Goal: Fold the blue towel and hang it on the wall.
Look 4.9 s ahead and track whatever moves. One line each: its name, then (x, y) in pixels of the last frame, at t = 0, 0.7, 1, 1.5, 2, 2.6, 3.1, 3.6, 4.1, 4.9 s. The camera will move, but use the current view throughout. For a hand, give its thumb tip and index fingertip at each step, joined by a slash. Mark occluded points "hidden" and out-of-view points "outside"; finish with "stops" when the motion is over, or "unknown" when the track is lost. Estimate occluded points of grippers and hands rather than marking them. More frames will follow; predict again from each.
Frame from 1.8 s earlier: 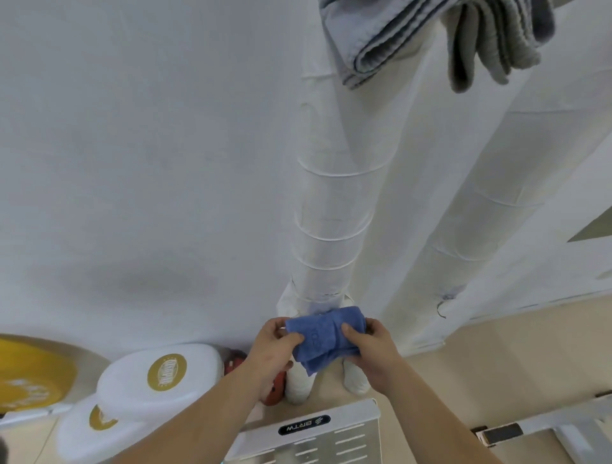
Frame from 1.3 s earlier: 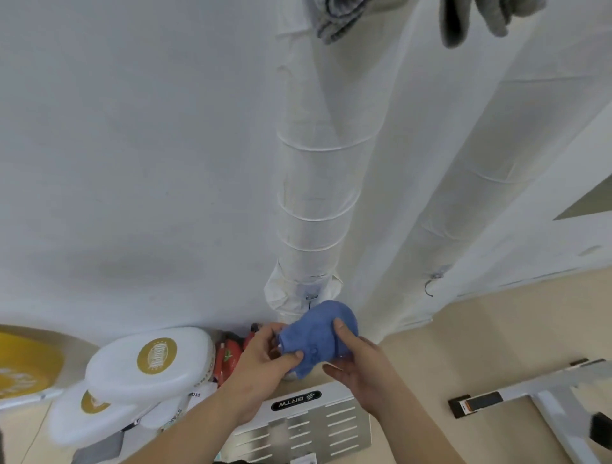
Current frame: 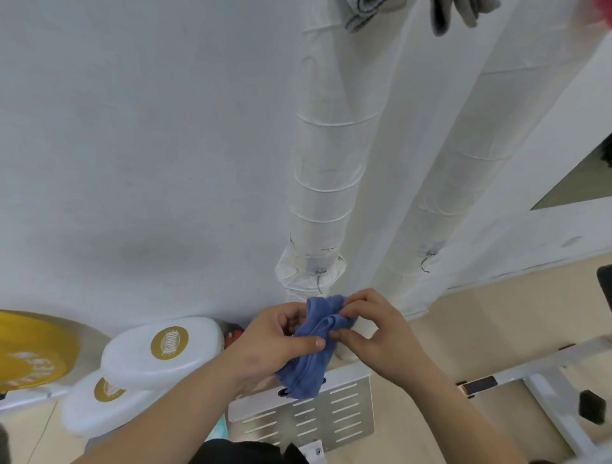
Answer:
blue towel: (314, 344) (331, 354) (329, 350) (341, 338) (324, 303) (317, 296) (319, 297) (318, 305) (319, 305) (319, 299)
left hand: (321, 340)/(325, 321) (339, 324)/(344, 314) (319, 326)/(307, 297) (326, 358)/(338, 331) (310, 302)/(301, 290) (300, 293)/(294, 287) (318, 299)/(314, 282) (313, 301)/(314, 280) (317, 296)/(315, 282) (288, 293)/(292, 282)
right hand: (332, 332)/(337, 323) (341, 307)/(348, 304) (348, 328)/(349, 301) (345, 344)/(351, 290) (351, 298)/(358, 284) (334, 280)/(333, 277) (332, 286)/(326, 288) (328, 285)/(318, 279) (328, 287)/(326, 284) (350, 274)/(344, 271)

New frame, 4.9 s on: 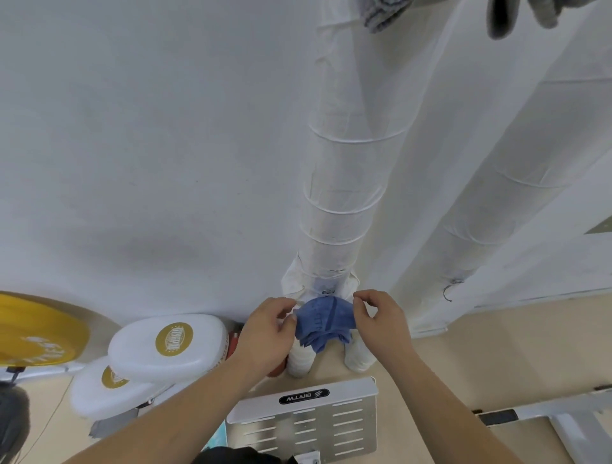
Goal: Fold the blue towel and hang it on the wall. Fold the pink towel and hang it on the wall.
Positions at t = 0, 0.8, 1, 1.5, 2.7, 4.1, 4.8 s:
left hand: (289, 315)/(295, 302) (282, 462)/(293, 462) outside unknown
right hand: (360, 301)/(354, 296) outside outside unknown

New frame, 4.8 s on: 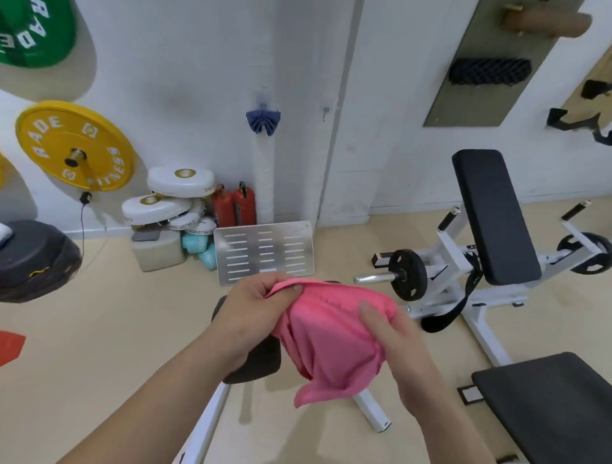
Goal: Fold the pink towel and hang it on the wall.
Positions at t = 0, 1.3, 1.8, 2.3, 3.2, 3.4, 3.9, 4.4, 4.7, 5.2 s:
pink towel: (332, 337) (278, 248) (265, 345) (265, 325) (258, 327) (262, 313) (263, 269) (278, 253) (274, 266) (257, 251)
left hand: (295, 286)/(308, 289) (217, 223)/(213, 230) (196, 344)/(203, 355) (200, 289)/(203, 302) (232, 286)/(227, 287) (243, 270)/(241, 273) (249, 232)/(255, 226) (260, 227)/(255, 214) (235, 245)/(227, 243) (203, 220)/(203, 212)
right hand: (355, 308)/(348, 302) (334, 227)/(333, 233) (321, 323)/(329, 335) (300, 274)/(299, 281) (279, 273)/(278, 276) (260, 264)/(255, 254) (267, 233)/(261, 235) (278, 204)/(279, 202) (290, 208)/(284, 195) (290, 209)/(291, 210)

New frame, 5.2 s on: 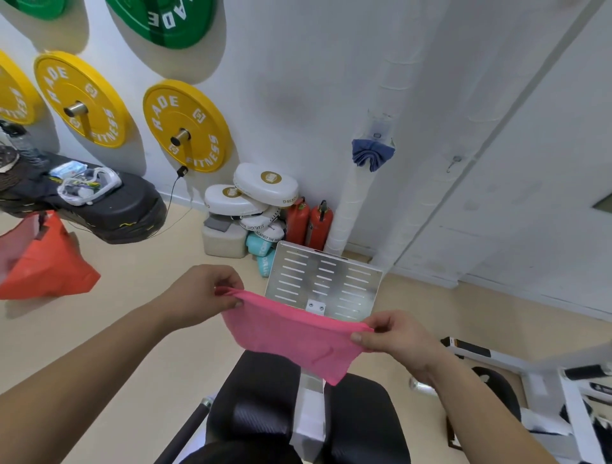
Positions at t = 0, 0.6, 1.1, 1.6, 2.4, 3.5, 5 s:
pink towel: (296, 335) (279, 367) (244, 409) (252, 406) (253, 390) (264, 393) (279, 398)
left hand: (235, 305)/(238, 297) (212, 367)/(211, 369) (160, 430)/(168, 432) (197, 377)/(200, 383) (226, 370)/(218, 393) (283, 386)/(283, 385) (284, 400)/(261, 383)
right hand: (351, 340)/(354, 339) (336, 397)/(331, 382) outside (311, 407)/(313, 415) (278, 382)/(286, 364) (291, 399)/(285, 383) (300, 416)/(291, 387)

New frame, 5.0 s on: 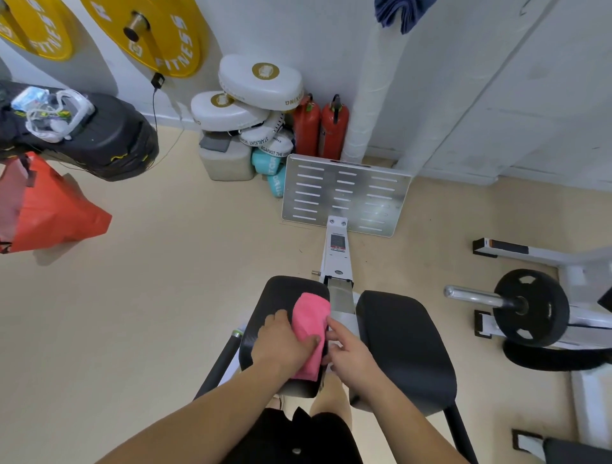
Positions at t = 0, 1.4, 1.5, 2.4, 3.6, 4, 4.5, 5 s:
pink towel: (310, 333) (170, 404) (114, 373) (105, 111) outside outside (524, 6) (524, 9)
left hand: (316, 334)/(288, 317) (122, 411)/(116, 374) (67, 385)/(59, 350) (58, 103)/(62, 76) outside outside outside (513, 14)/outside
right hand: (335, 350)/(322, 320) (223, 413)/(237, 382) (157, 371)/(177, 345) (129, 129)/(154, 123) outside outside outside/(533, 7) outside/(525, 5)

